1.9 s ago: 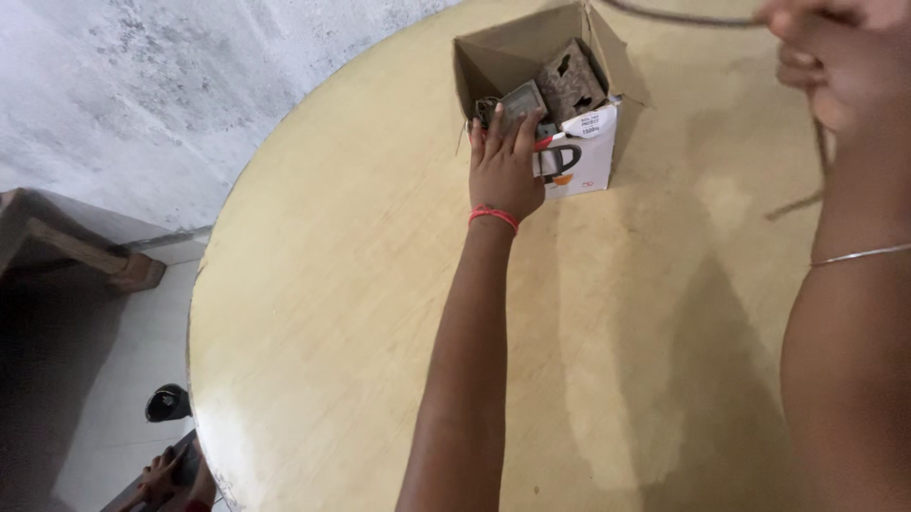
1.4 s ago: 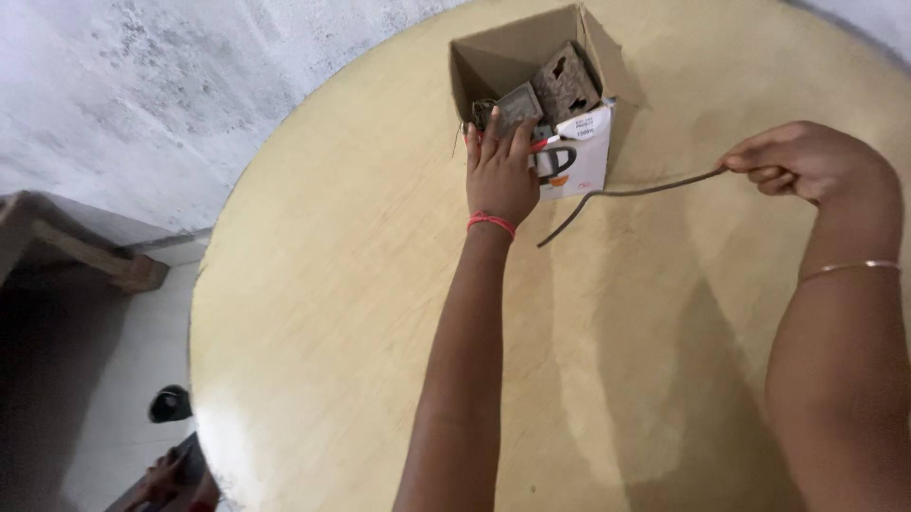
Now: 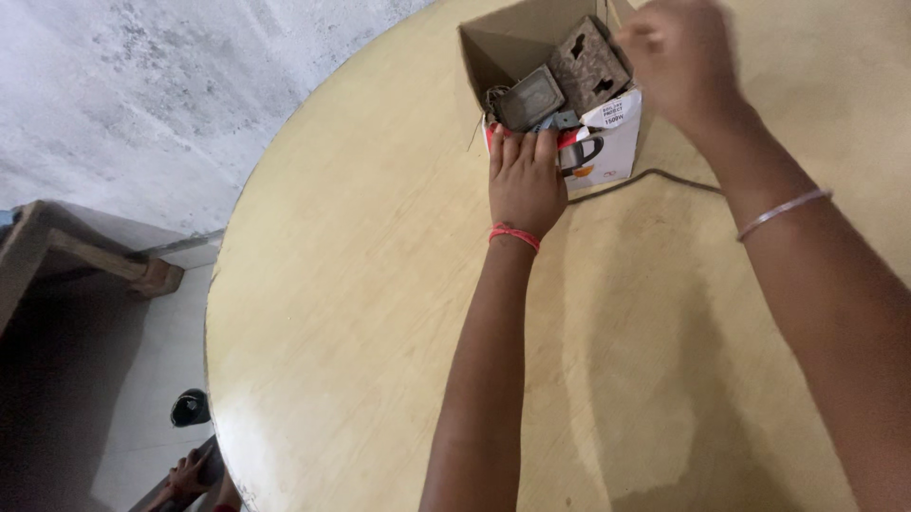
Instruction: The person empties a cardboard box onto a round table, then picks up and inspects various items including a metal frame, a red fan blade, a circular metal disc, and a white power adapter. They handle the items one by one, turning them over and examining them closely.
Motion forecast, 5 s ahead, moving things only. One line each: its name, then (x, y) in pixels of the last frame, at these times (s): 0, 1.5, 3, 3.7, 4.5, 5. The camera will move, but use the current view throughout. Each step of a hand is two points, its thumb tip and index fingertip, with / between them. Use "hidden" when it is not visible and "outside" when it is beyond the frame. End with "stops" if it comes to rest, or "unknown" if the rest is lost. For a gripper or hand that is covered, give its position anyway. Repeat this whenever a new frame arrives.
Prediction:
cardboard kettle box: (552, 94) (561, 102) (578, 114) stops
rusty rectangular metal plate: (589, 65) (578, 59) (569, 62) (566, 37) (810, 38) (790, 192)
small grey metal tray: (531, 98) (535, 93) (527, 97) (543, 79) (743, 51) (773, 180)
curved silver pipe clamp: (562, 121) (562, 121) hidden (564, 92) (687, 188) (784, 264)
left hand: (552, 168)/(549, 132) (544, 152)/(550, 96) (611, 150)/(555, 79) (553, 108)/(540, 100) (739, 95)/(767, 65) (787, 194)/(798, 171)
right hand: (627, 43)/(634, 45) (584, 62)/(581, 53) (577, 94)/(582, 46) (583, 69)/(590, 19) (841, 77)/(828, 28) (840, 170)/(812, 159)

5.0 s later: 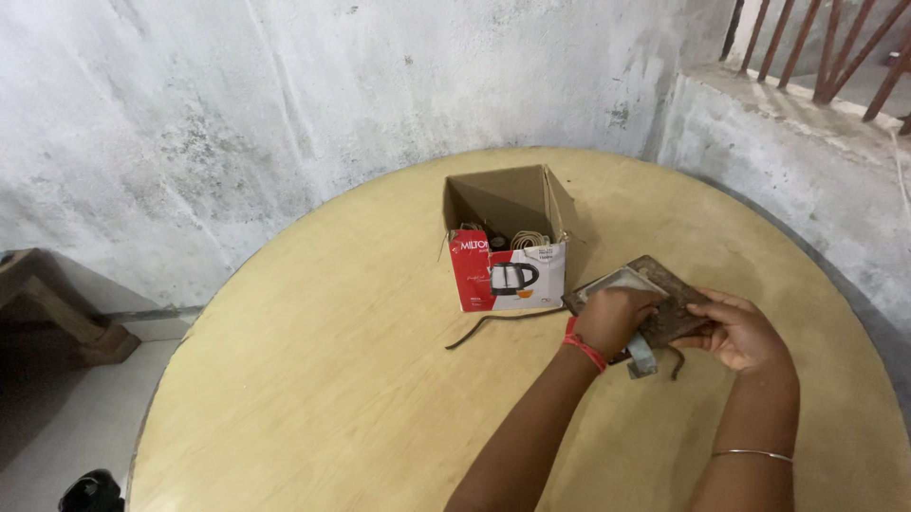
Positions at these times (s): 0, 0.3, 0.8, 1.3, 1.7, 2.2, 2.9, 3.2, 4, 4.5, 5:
cardboard kettle box: (505, 239) (505, 239) (505, 239) (505, 239) (505, 239) (500, 218) (501, 232) (494, 261) (504, 264) (508, 258) (509, 257)
rusty rectangular metal plate: (648, 306) (639, 310) (627, 315) (598, 336) stops
small grey metal tray: (621, 289) (616, 290) (605, 297) (612, 302) (583, 310) stops
curved silver pipe clamp: (639, 356) (644, 357) (640, 368) (625, 383) (607, 369) hidden hidden hidden hidden hidden hidden
long dark brown metal bar: hidden hidden hidden hidden hidden hidden (441, 266) (441, 266) (480, 286) (490, 279) (509, 271)
left hand: (655, 311)/(662, 296) (649, 316)/(653, 300) (638, 324)/(642, 308) (607, 305)/(615, 293) (515, 267)/(512, 249) (518, 264)/(511, 256) (524, 317)/(514, 320) (500, 331)/(484, 330) (471, 320)/(428, 285) (480, 319)/(434, 283) (478, 327)/(435, 286)
right hand: (697, 303)/(682, 293) (685, 307)/(670, 298) (668, 304)/(662, 297) (604, 380)/(625, 369) (595, 349)/(601, 339) (616, 319)/(615, 317) (515, 289)/(513, 272) (507, 330)/(513, 315) (542, 308)/(535, 278) (548, 298)/(539, 281) (575, 302)/(581, 293)

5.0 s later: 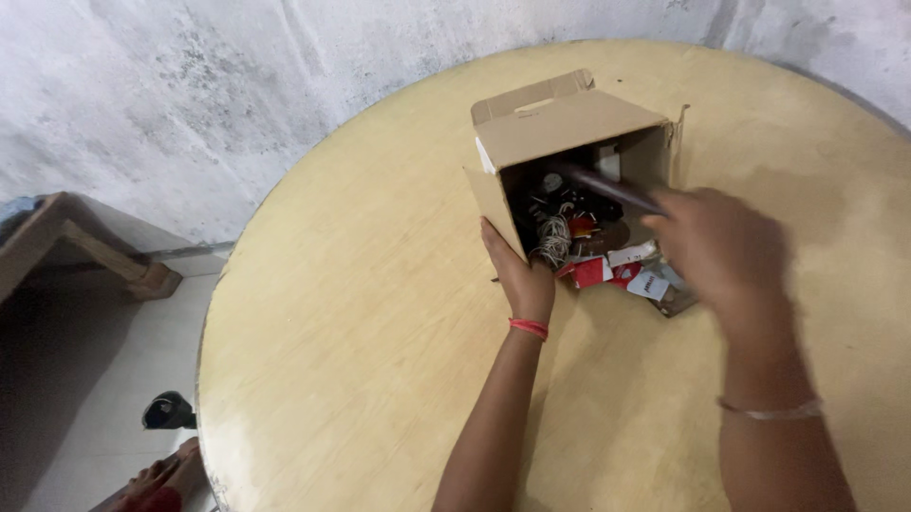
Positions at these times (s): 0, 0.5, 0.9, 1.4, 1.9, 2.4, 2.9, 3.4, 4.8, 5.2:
cardboard kettle box: (574, 178) (569, 174) (575, 173) (574, 171) (578, 172) (578, 167) (575, 164) (583, 161) (577, 170) (581, 154)
long dark brown metal bar: (609, 189) (771, 262) (752, 222) (721, 240) (728, 248) stops
red three-blade fan: hidden hidden hidden hidden hidden hidden hidden (559, 231) (563, 294) (553, 320)
left hand: (532, 260)/(483, 218) (532, 262)/(487, 223) (536, 264)/(491, 224) (535, 261)/(486, 224) (558, 264)/(495, 230) (558, 264)/(489, 228) (551, 261)/(484, 230) (533, 268)/(486, 233) (518, 251)/(489, 227) (517, 248)/(495, 218)
right hand: (657, 225)/(660, 215) (822, 290)/(827, 286) (783, 250)/(797, 238) (728, 253)/(745, 250) (561, 206)/(557, 174) (553, 188)/(543, 160) (561, 214)/(551, 205) (584, 252)/(588, 233) (625, 311)/(631, 304) (653, 217)/(654, 205)

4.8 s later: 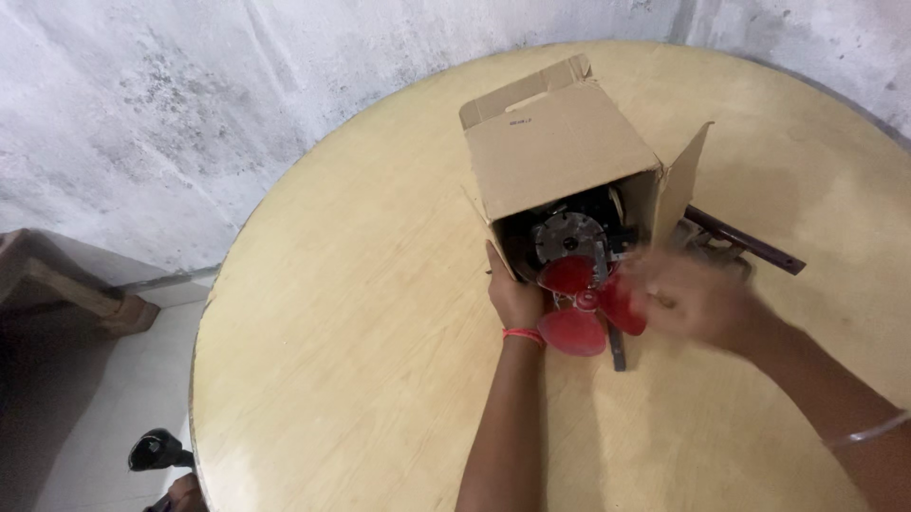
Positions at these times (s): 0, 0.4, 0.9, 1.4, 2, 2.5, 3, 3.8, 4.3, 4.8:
cardboard kettle box: (572, 171) (575, 155) (568, 158) (569, 162) (592, 131) (606, 117) (641, 101) (619, 62) (621, 63) (597, 49)
red three-blade fan: (588, 302) (577, 330) stops
left hand: (520, 257)/(489, 236) (520, 254)/(495, 226) (534, 254)/(528, 247) (521, 245)/(521, 233) (535, 251)/(545, 230) (548, 263)/(552, 237) (542, 258)/(548, 245) (547, 263)/(553, 251) (547, 265)/(551, 257) (547, 266)/(551, 258)
right hand: (639, 311)/(644, 303) (653, 212)/(652, 200) (651, 204)/(671, 165) (659, 192)/(686, 150) (694, 162)/(735, 123) (720, 149)/(768, 112) (754, 132)/(803, 97) (655, 64)/(679, 52) (671, 55)/(701, 48) (655, 36)/(685, 25)

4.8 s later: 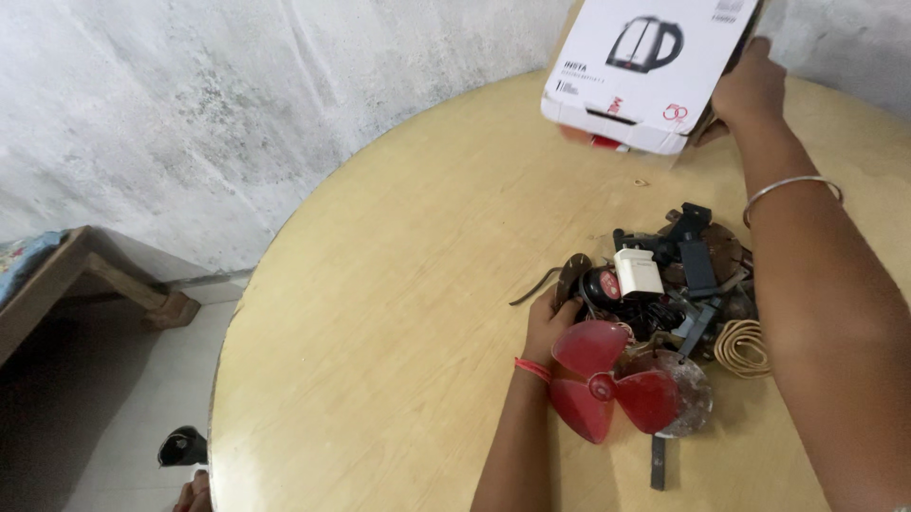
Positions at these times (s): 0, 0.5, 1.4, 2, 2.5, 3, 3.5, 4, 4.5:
cardboard kettle box: (648, 71) (663, 118) (648, 137) (647, 149) (641, 147) (588, 167) (600, 173) stops
rusty slotted metal disc: (571, 279) (571, 280) (570, 278) (568, 284) (567, 282) (570, 280) (558, 277) (599, 273) (676, 301)
left hand: (577, 299)/(582, 292) (575, 305)/(579, 300) (574, 305)/(579, 296) (572, 307)/(578, 297) (571, 305)/(578, 292) (570, 290)/(576, 278) (547, 274)/(560, 276) (572, 265)/(590, 261) (674, 316)/(688, 301)
right hand: (714, 60)/(749, 48) (750, 78)/(759, 53) (738, 80)/(737, 90) (681, 81)/(711, 47) (581, 207)/(584, 178) (587, 238)/(585, 204) (601, 305)/(604, 291) (634, 295)/(638, 261) (703, 295)/(704, 266)

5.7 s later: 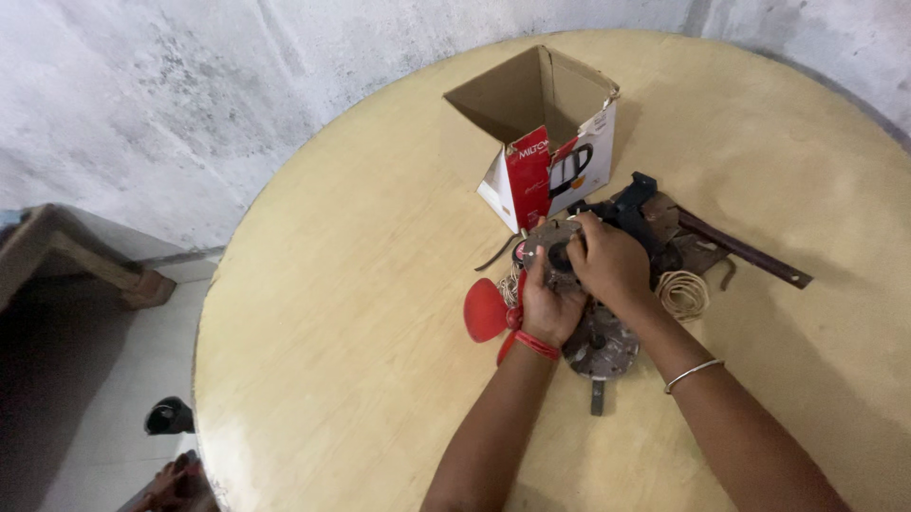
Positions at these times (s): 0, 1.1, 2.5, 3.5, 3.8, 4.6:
rusty slotted metal disc: (561, 253) (559, 270) (583, 256) (575, 245) (576, 248) (570, 240)
left hand: (538, 245)/(557, 223) (532, 249)/(535, 223) (553, 247)/(578, 260) (552, 238)/(569, 240) (568, 250)/(570, 236) (564, 248)/(560, 230)
right hand: (576, 239)/(583, 222) (560, 295)/(541, 242) (577, 248)/(592, 234) (573, 239)/(587, 234) (584, 219)/(595, 235) (582, 241)/(583, 241)

